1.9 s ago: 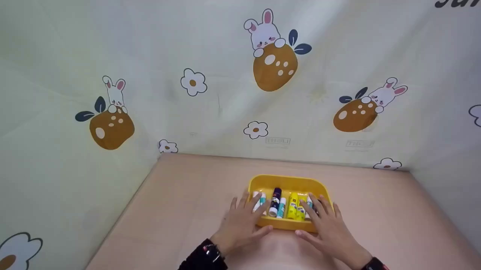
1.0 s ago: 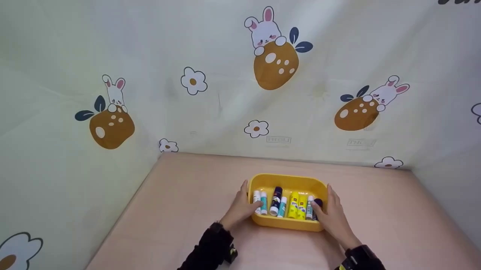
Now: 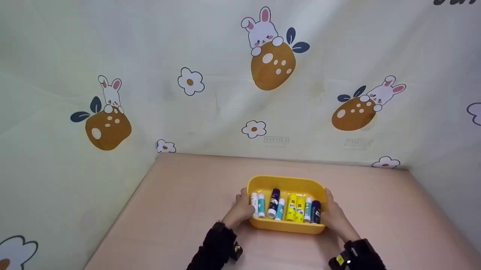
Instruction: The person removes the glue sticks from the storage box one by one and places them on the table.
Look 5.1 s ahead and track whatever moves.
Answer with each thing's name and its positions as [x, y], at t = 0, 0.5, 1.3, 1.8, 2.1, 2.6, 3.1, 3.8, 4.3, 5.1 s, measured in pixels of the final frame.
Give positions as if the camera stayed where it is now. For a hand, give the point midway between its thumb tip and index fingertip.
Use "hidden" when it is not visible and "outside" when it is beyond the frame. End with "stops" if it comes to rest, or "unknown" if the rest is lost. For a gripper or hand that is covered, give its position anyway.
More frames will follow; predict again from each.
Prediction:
yellow plastic storage box: [287, 205] [289, 214] [293, 230] stops
dark blue glue stick: [316, 212] [318, 224] [324, 240] [324, 240] [323, 241] [323, 241] [324, 241] [324, 243] [325, 241] [327, 220]
white and teal glue stick: [308, 209] [310, 220] [315, 236] [315, 235] [311, 234] stops
yellow glue stick: [300, 208] [302, 219] [306, 236] [306, 235] [302, 236] stops
yellow glue stick: [291, 207] [293, 217] [296, 233] [296, 233] [291, 232] stops
white and teal glue stick: [280, 209] [281, 219] [284, 236] stops
left hand: [247, 202] [247, 211] [248, 225] stops
right hand: [323, 205] [327, 216] [333, 234] [331, 219] [314, 218] [313, 226] [311, 238] [313, 244] [310, 238] [314, 219]

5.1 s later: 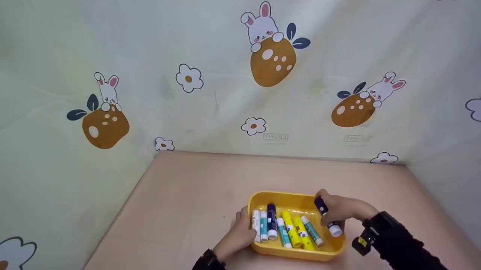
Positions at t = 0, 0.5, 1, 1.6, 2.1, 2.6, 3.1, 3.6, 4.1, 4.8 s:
dark blue glue stick: [328, 217] [348, 214] [359, 230] [360, 237] stops
right hand: [314, 215] [337, 207] [349, 223] [349, 231] [348, 219] [323, 208] [304, 221] [301, 228] stops

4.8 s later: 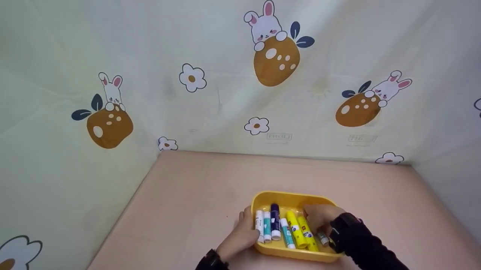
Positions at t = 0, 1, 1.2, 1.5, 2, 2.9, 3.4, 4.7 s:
white and teal glue stick: [319, 234] [364, 222] [377, 229] [381, 234] [373, 238] stops
right hand: [306, 227] [351, 218] [365, 223] [370, 227] [368, 230] [356, 215] [325, 214] [298, 233]

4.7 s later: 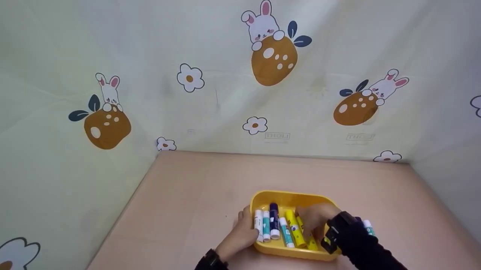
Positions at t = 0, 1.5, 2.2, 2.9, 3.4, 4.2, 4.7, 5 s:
yellow glue stick: [307, 233] [322, 221] [372, 228] [385, 237] [380, 237] stops
right hand: [297, 232] [310, 215] [361, 219] [373, 227] [373, 225] [335, 210] [309, 215] [307, 218]

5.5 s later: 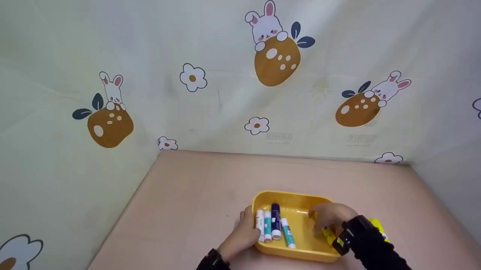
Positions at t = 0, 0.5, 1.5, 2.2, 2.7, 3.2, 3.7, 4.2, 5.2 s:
yellow glue stick: [327, 231] [324, 232] [342, 216] [363, 230] [361, 237] [360, 241] [363, 231] stops
left hand: [253, 221] [253, 221] [253, 221] [252, 221] [252, 220] [252, 221] [252, 221] [252, 220] [275, 197]
right hand: [309, 227] [314, 233] [331, 218] [354, 232] [347, 239] [348, 240] [333, 209] [335, 220] [334, 219]

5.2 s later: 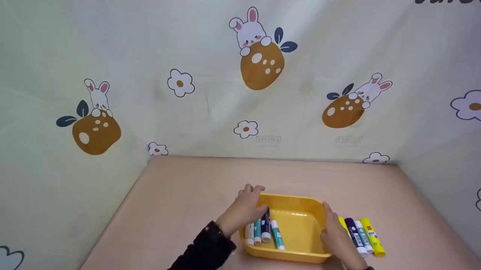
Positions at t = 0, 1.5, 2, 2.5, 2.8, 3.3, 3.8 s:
white and teal glue stick: [277, 235] hidden hidden hidden [278, 235] [277, 227] [259, 213]

